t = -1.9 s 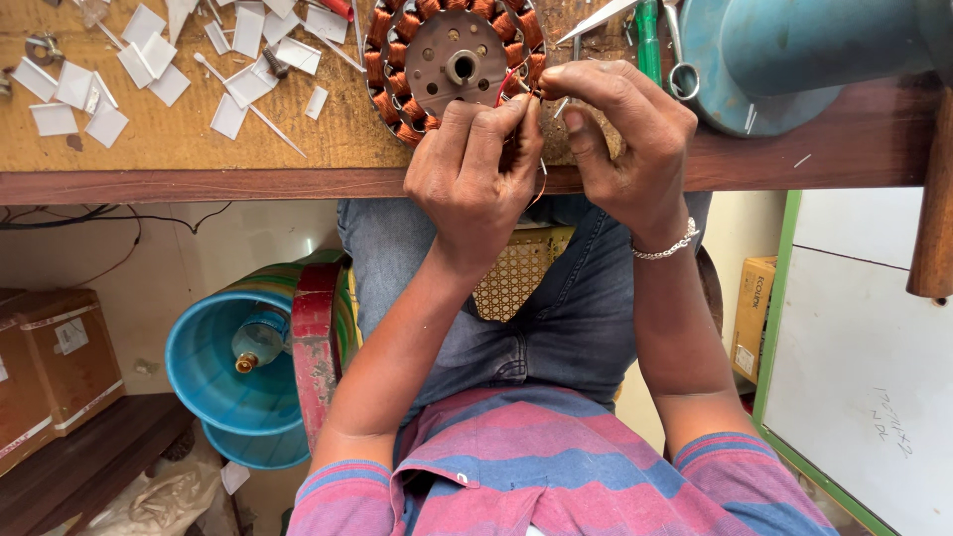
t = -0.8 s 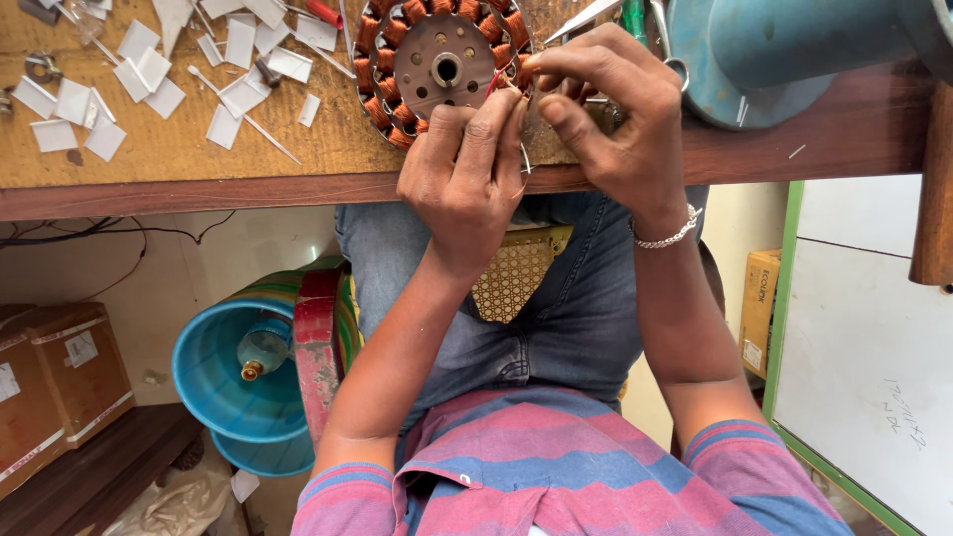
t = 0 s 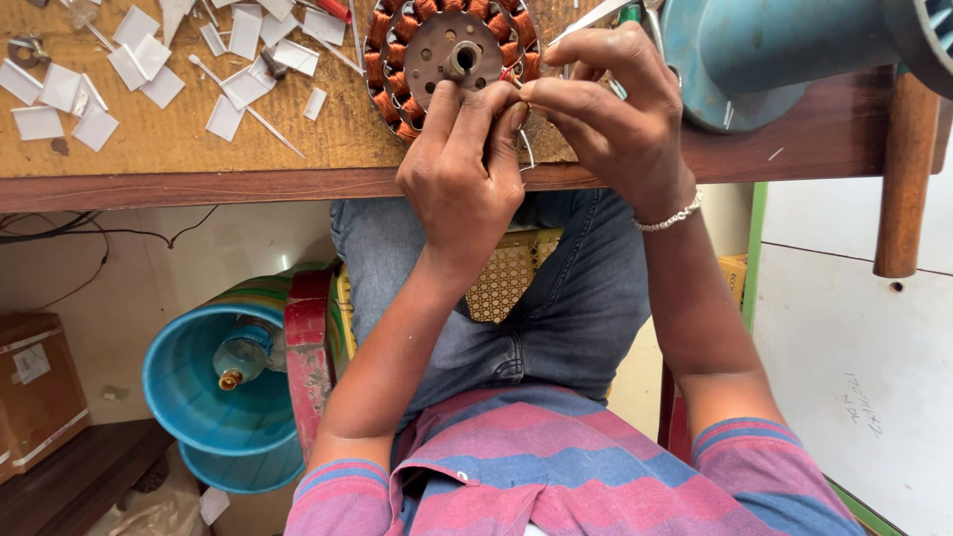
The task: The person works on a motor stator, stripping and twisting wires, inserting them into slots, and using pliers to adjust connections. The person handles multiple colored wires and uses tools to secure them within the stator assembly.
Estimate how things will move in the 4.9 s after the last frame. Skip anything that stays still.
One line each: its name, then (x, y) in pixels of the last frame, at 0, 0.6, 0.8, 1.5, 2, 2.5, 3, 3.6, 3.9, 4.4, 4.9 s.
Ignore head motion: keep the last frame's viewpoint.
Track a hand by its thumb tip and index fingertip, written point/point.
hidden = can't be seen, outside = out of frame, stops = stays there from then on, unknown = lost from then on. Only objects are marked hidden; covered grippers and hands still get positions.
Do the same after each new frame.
left hand: (515, 105)/(511, 91) (524, 124)/(527, 100) (519, 129)/(523, 103) (516, 126)/(524, 96) (519, 122)/(520, 98) (512, 126)/(519, 99) (515, 127)/(517, 100) (517, 116)/(513, 100) (530, 116)/(523, 85) stops
right hand: (528, 101)/(533, 82) (562, 98)/(554, 118) (538, 139)/(550, 97) (557, 101)/(560, 123) (536, 111)/(538, 105) (529, 132)/(547, 99) (539, 96)/(556, 105) (544, 120)/(539, 108) (558, 77)/(563, 70) (548, 115)/(546, 89) (560, 98)/(554, 90)

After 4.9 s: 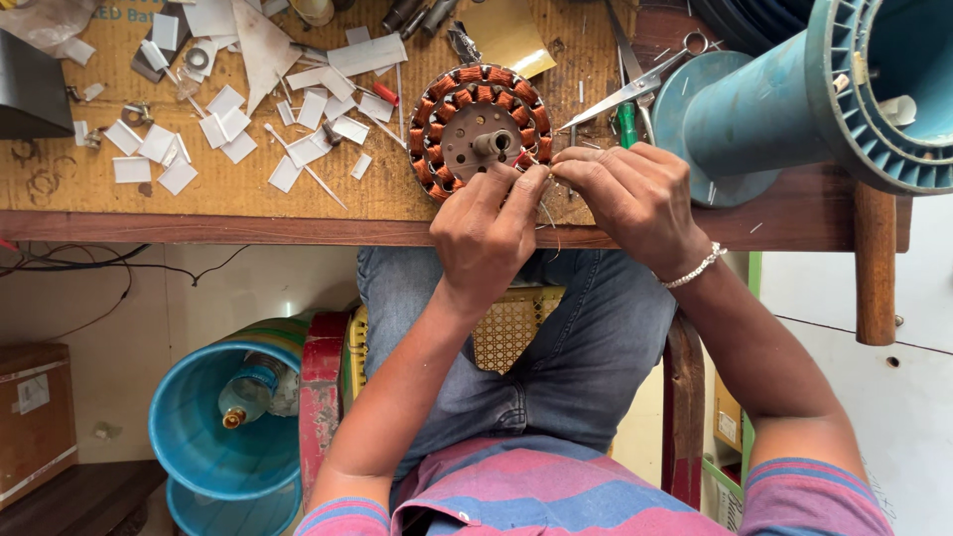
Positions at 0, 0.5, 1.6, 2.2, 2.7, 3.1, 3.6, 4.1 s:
copper-wound motor stator: (479, 134) (481, 133) (484, 132) (500, 125) (519, 132) stops
red, yellow and blue lead wires: (527, 161) (529, 159) (529, 164) (533, 200) (543, 209) (548, 204) stops
left hand: (538, 183)/(538, 163) (539, 184)/(536, 164) (543, 179)/(537, 173) (524, 184)/(520, 178) (532, 188)/(527, 182) (539, 192)/(534, 185) (539, 189)/(534, 183) (534, 194)/(528, 189)
right hand: (567, 174)/(563, 168) (554, 181)/(578, 176) (556, 180)/(570, 173) (787, 462)/(800, 481) outside (865, 534)/outside (881, 521)/outside (912, 497)/(879, 506)

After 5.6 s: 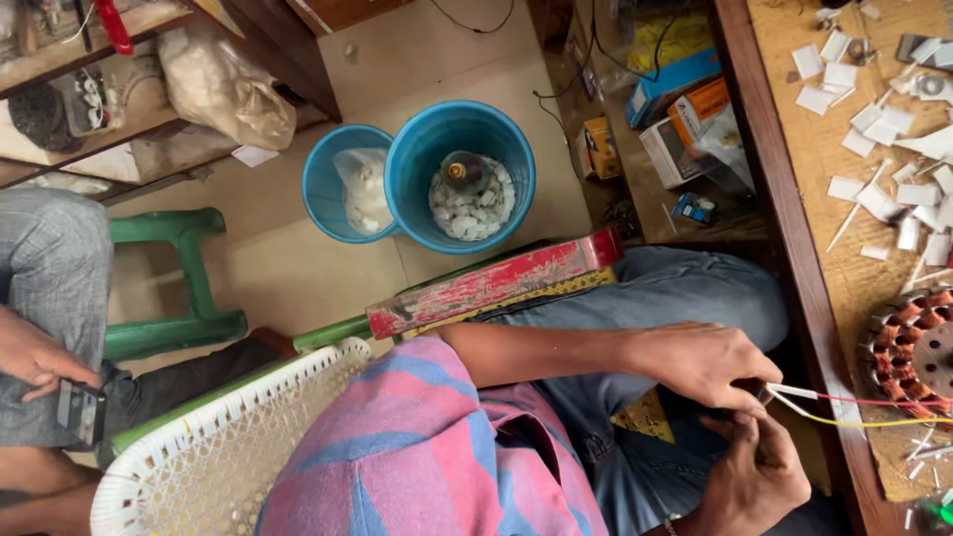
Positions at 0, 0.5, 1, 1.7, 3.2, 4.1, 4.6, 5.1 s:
red, yellow and blue lead wires: (834, 409) (800, 332) (783, 315) (812, 316) outside outside outside outside
left hand: (763, 411)/(758, 395) (758, 348)/(761, 347) (750, 317)/(756, 316) (840, 487)/(866, 464) outside outside outside outside
right hand: (743, 406)/(742, 397) (772, 458)/(764, 443) (805, 471)/(799, 461) (852, 471)/(859, 471) outside (893, 428)/(929, 438) outside outside

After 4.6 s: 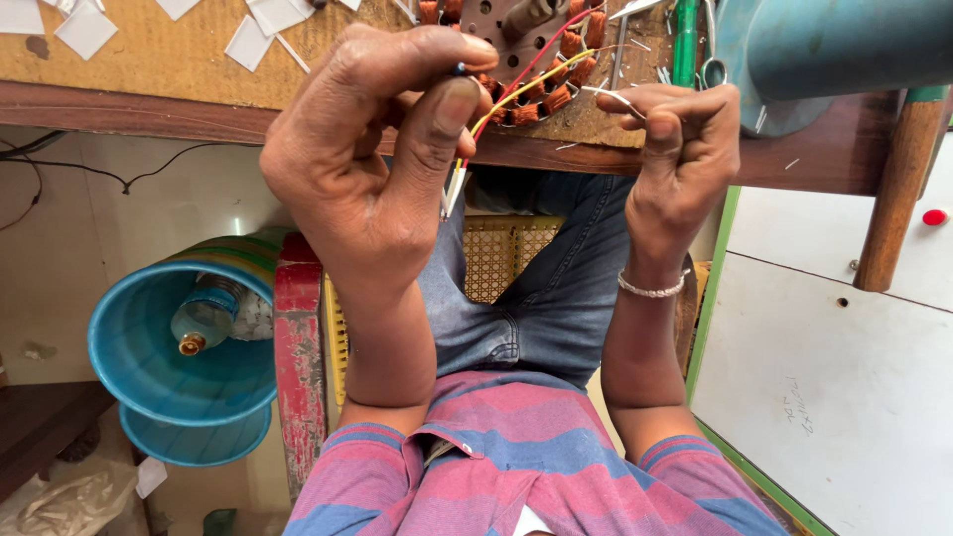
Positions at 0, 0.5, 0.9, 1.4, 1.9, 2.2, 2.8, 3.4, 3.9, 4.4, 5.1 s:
red, yellow and blue lead wires: (488, 119) (480, 120) (506, 120) (575, 73) (576, 71) (584, 70) (568, 82) (559, 78) (558, 74) (557, 72) (550, 69)
left hand: (467, 80)/(463, 77) (417, 87)/(422, 80) (461, 67)/(464, 59) (547, 71)/(542, 62) (542, 74)/(541, 58) (559, 80)/(556, 62) (575, 116)/(573, 86) (596, 124)/(591, 109) (596, 116)/(590, 104) (586, 113)/(583, 96) (582, 115)/(580, 97)
right hand: (665, 117)/(667, 117) (675, 104)/(660, 116) (766, 124)/(733, 116) (617, 122)/(623, 106) (590, 115)/(608, 115) (584, 107)/(611, 119) (594, 122)/(614, 113) (605, 126)/(619, 119) (610, 123)/(626, 118) (614, 112)/(629, 114) (608, 104)/(628, 106)

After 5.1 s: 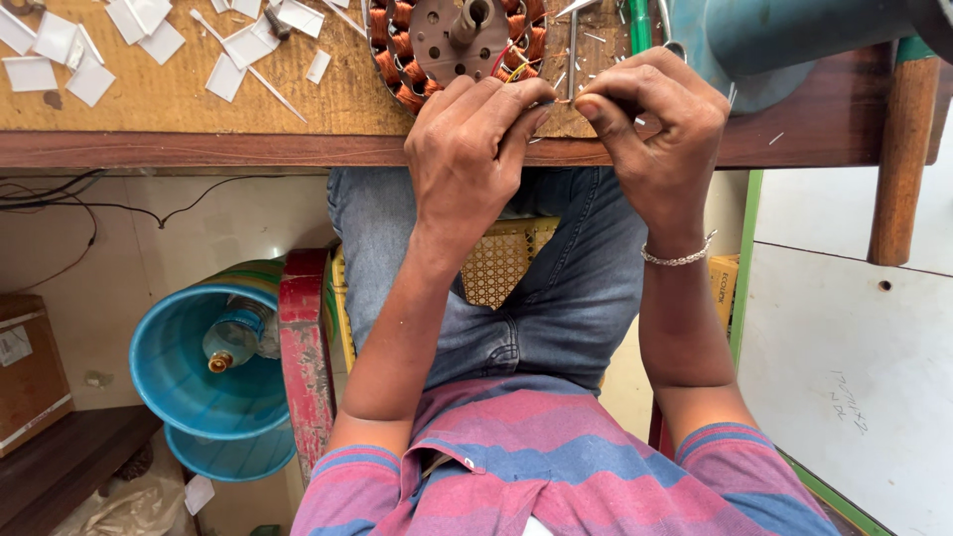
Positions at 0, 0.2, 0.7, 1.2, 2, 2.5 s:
red, yellow and blue lead wires: (512, 65) (512, 67) (523, 56) (527, 60) stops
right hand: (574, 92)/(595, 92) (573, 86)/(591, 81) (547, 96)/(558, 89) (544, 95)/(556, 86) (548, 76)/(559, 69) (541, 128)/(556, 123)

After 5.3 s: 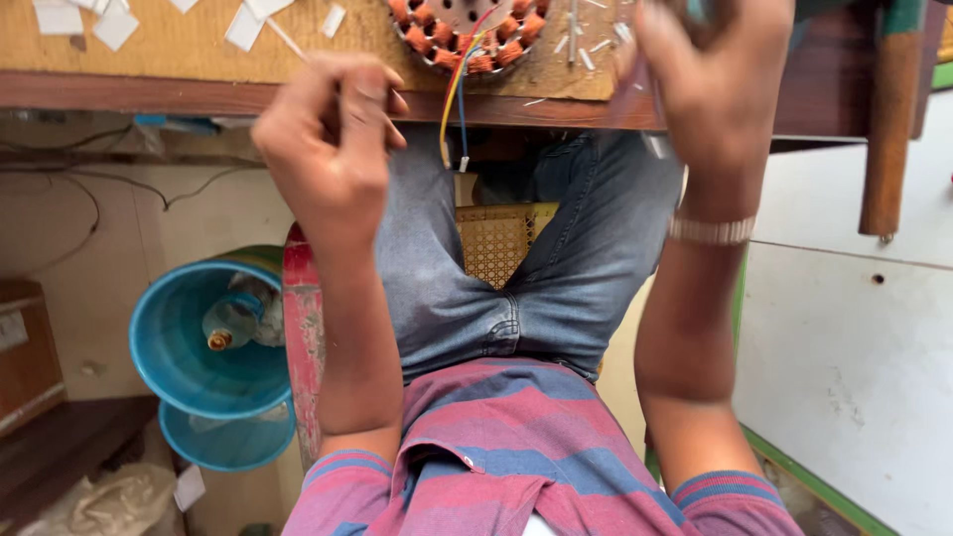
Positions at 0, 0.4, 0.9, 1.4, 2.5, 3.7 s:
red, yellow and blue lead wires: (454, 98) (418, 109) (421, 140) (422, 156) (426, 153) (499, 132)
steel scissors: hidden (529, 259) (529, 255) (462, 194) (611, 125) hidden
left hand: (371, 68)/(383, 90) (451, 127)/(414, 84) (412, 150)/(405, 145) (423, 189)/(418, 198) (349, 176)/(341, 169) unknown

